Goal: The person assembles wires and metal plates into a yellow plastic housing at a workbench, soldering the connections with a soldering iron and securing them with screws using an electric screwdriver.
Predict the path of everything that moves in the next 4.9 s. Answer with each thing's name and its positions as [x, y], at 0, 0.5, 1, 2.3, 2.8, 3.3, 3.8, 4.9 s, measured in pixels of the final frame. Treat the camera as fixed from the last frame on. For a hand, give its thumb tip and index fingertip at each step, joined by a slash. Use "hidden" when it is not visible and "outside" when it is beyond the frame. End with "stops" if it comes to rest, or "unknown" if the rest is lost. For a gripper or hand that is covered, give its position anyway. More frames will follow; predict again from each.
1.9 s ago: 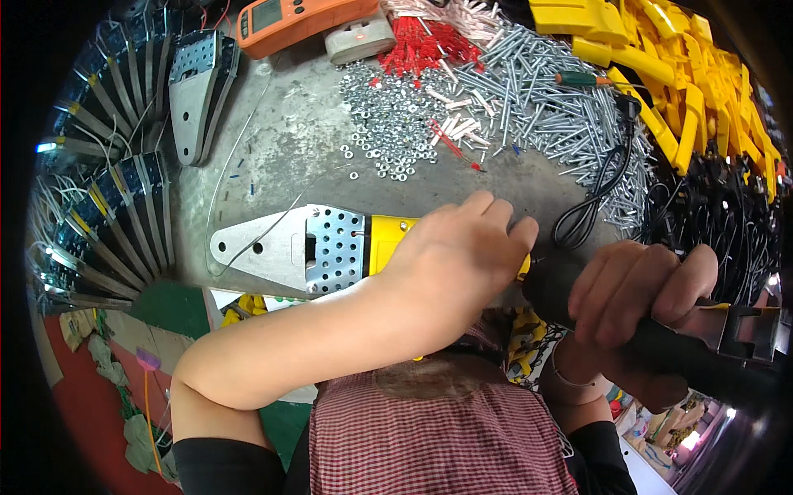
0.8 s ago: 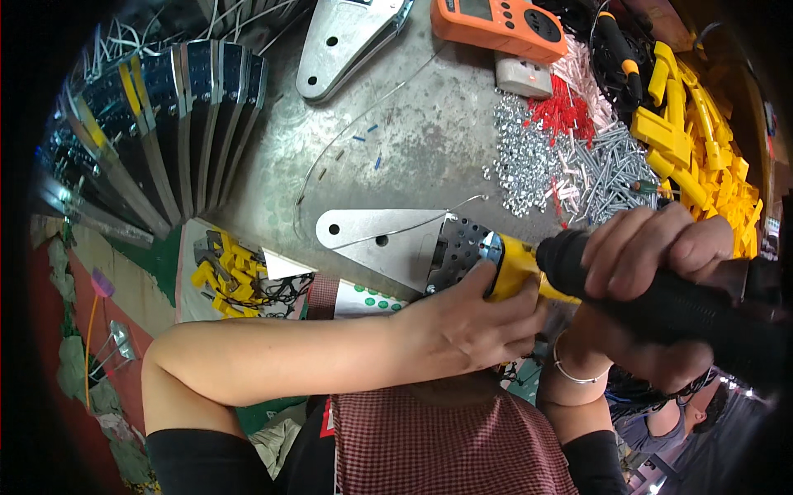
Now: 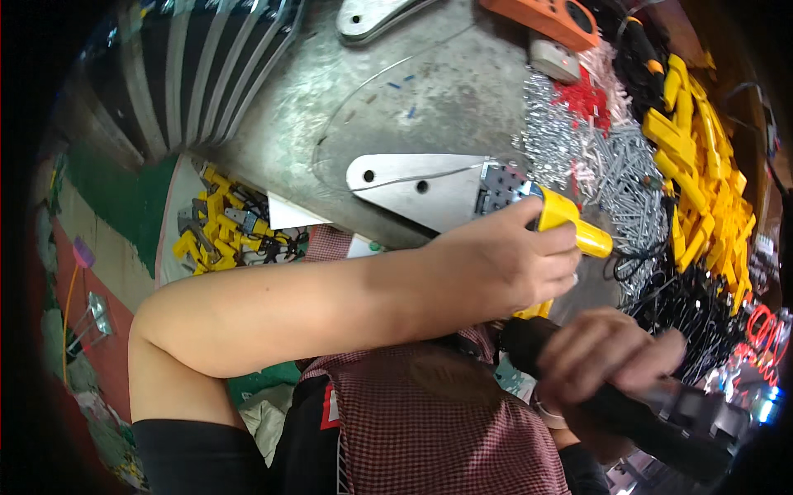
dark green electric screwdriver: [613, 396] [610, 403] [656, 405] [680, 396] [646, 329] [618, 321] stops
assembled yellow welding tool with metal plate and cord: [520, 198] [522, 196] [509, 199] [504, 250] [507, 256] [503, 253] [499, 253] [494, 250]
left hand: [531, 287]/[562, 273] [535, 289]/[558, 274] [527, 293]/[557, 273] [527, 332]/[552, 315] [486, 144]/[487, 136] [466, 286]/[479, 268] [475, 293]/[479, 280] [464, 284]/[484, 264]
right hand: [667, 404]/[636, 389] [629, 479]/[655, 404] [690, 437]/[700, 411] [700, 429]/[723, 394] [681, 343]/[681, 313] [657, 330]/[653, 302] [658, 340]/[656, 310] [656, 338]/[651, 313]

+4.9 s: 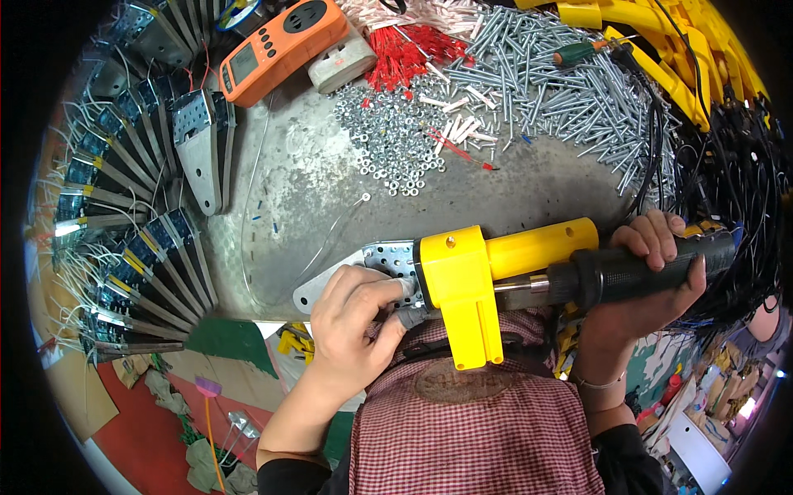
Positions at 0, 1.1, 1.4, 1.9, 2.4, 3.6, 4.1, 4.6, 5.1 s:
dark green electric screwdriver: [638, 270] [665, 235] [636, 219] [640, 224] [622, 224] [634, 222] [733, 187] stops
assembled yellow welding tool with metal plate and cord: [421, 272] [422, 277] [422, 277] [422, 277] [418, 279] [403, 281] [400, 276] [376, 318] [284, 215]
left hand: [404, 319]/[403, 298] [322, 240]/[325, 203] [303, 247]/[312, 220] [360, 195]/[361, 189] [387, 289]/[376, 275] [362, 290]/[364, 268] [373, 317]/[363, 259] [358, 352]/[327, 313] [255, 273]/[235, 231]
right hand: [705, 263]/[683, 231] [736, 233]/[711, 181] [707, 204]/[676, 160] [708, 210]/[678, 167] [694, 199]/[664, 168] [698, 201]/[655, 164] [700, 231]/[729, 229] [655, 101]/[665, 105] outside

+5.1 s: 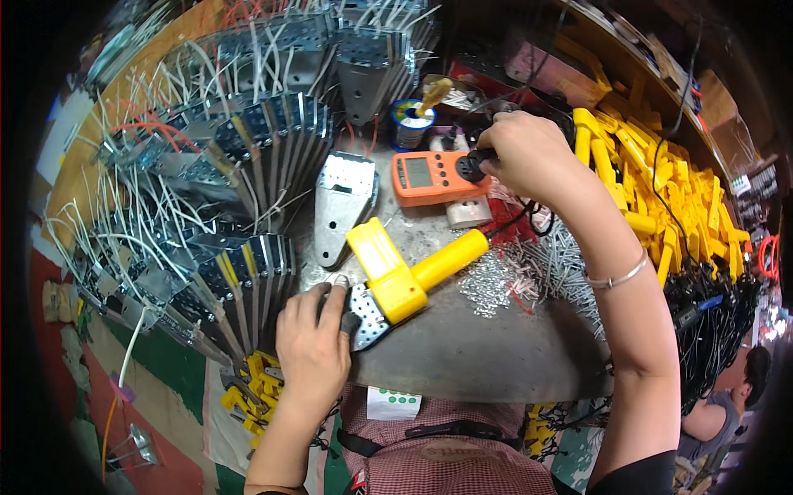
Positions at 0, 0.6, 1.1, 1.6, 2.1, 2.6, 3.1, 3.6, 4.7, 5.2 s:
assembled yellow welding tool with metal plate and cord: [384, 297] [387, 296] [387, 296] [387, 296] [378, 303] [373, 320] [284, 424] [275, 391] hidden hidden
perforated metal heating plate with red wires: hidden hidden hidden hidden hidden hidden hidden [380, 195] [488, 359] [489, 364]
left hand: [333, 331]/[339, 290] [362, 413]/[353, 396] [389, 417]/[393, 401] [362, 413]/[357, 402] [358, 375]/[356, 349] [449, 305]/[466, 256] [258, 436]/[256, 423] [292, 416]/[266, 394] [471, 385]/[501, 331] [471, 390]/[504, 335]
right hand: [491, 162]/[491, 145] [460, 177]/[448, 159] [412, 408]/[411, 400] [428, 375]/[432, 366] [422, 242]/[420, 238] [479, 135]/[489, 123] [373, 166]/[370, 130] [432, 153]/[431, 133] [580, 300]/[582, 299] [540, 201]/[538, 197]

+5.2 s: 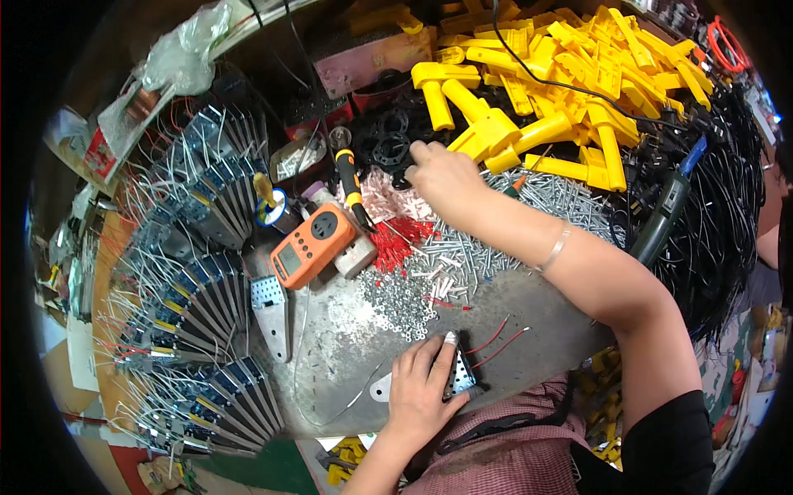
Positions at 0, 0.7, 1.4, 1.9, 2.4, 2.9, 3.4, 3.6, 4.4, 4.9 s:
perforated metal heating plate with red wires: [444, 376] [436, 367] [422, 374] [427, 376] [433, 378] stops
yellow plastic handle housing: [481, 124] [481, 124] [468, 126] [366, 328] [352, 358] [386, 332] [413, 349] [399, 343] [394, 338] [491, 339]
black plastic ring spacer: [403, 177] [489, 329] [478, 362] [469, 365] [457, 368] [457, 368] hidden hidden hidden [464, 370]
small bunch of long steel screws: hidden hidden hidden hidden [437, 196] [437, 321] [451, 344] [433, 337] hidden hidden
left hand: [460, 398]/[451, 340] [452, 388]/[435, 327] [474, 390]/[473, 337] [409, 377]/[374, 321] [387, 390]/[349, 333] [406, 374]/[386, 331] [427, 378]/[399, 349] [422, 377]/[390, 348] [416, 379]/[401, 345] [459, 397]/[449, 339]
right hand: [424, 187]/[421, 183] [507, 340]/[503, 323] [485, 142]/[461, 119] [425, 382]/[391, 336] [455, 217]/[445, 202] [437, 312]/[440, 293] [444, 327]/[445, 305] [437, 332]/[436, 297] [473, 353]/[436, 342] [533, 346]/[531, 330]

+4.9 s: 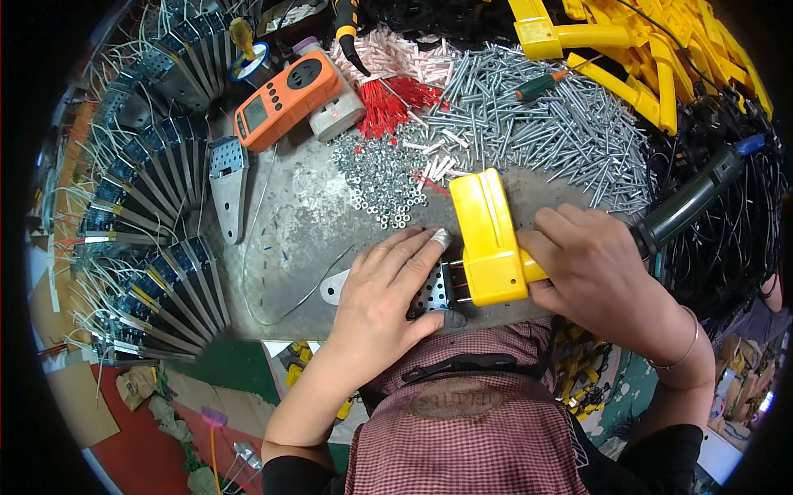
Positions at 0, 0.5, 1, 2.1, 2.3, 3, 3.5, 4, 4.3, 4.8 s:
dark green electric screwdriver: [688, 200] [688, 200] [688, 200] [635, 208] [622, 209] [614, 213] [612, 214] [620, 211] [618, 214] [614, 217]
perforated metal heating plate with red wires: [415, 287] [417, 287] [370, 288] [354, 294] [348, 293] [379, 295] [379, 295] [388, 293] [391, 291] [395, 291]
yellow plastic handle housing: [493, 254] [483, 256] [472, 241] [466, 254] [457, 255] [454, 266] stops
black plastic ring spacer: [450, 285] [453, 282] hidden hidden hidden [424, 287] stops
left hand: [436, 318]/[439, 241] [448, 318]/[435, 243] [453, 320]/[515, 274] [440, 324]/[480, 257] [438, 323]/[468, 259] [334, 254]/[343, 191] [326, 250]/[330, 232] [389, 293]/[378, 280] [404, 296]/[397, 281] [395, 297]/[397, 270]
right hand: [541, 277]/[544, 256] [522, 294]/[517, 252] [484, 314]/[504, 266] [684, 181]/[648, 153] [675, 184]/[643, 162] [663, 187]/[628, 152] [663, 189]/[634, 155] [664, 191]/[637, 156] [660, 194]/[637, 170] [660, 195]/[633, 167]

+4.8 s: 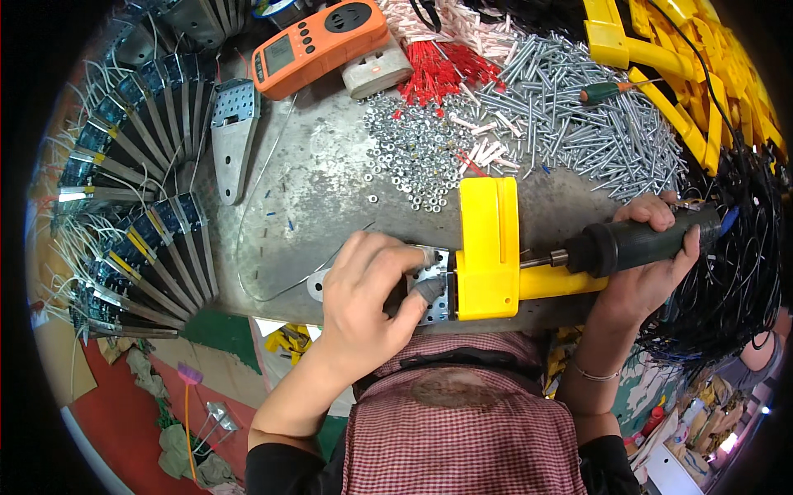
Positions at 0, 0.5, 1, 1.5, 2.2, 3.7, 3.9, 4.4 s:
dark green electric screwdriver: [644, 240] [643, 241] [637, 242] [640, 240] [634, 238] [651, 257] [653, 248] [653, 297]
perforated metal heating plate with red wires: [419, 286] [416, 288] [418, 288] [416, 291] [409, 291] [404, 293] [410, 293] [418, 296]
left hand: [414, 290]/[424, 262] [412, 290]/[434, 257] [406, 289]/[426, 258] [397, 282]/[421, 250] [412, 274]/[402, 249] [404, 296]/[423, 272] [403, 297]/[417, 259] [436, 316]/[435, 248]
right hand: [694, 233]/[675, 198] [694, 232]/[675, 195] [691, 230]/[670, 194] [691, 231]/[671, 195] [686, 227]/[666, 193] [709, 240]/[685, 204] [716, 239]/[692, 195] [717, 298]/[702, 257]

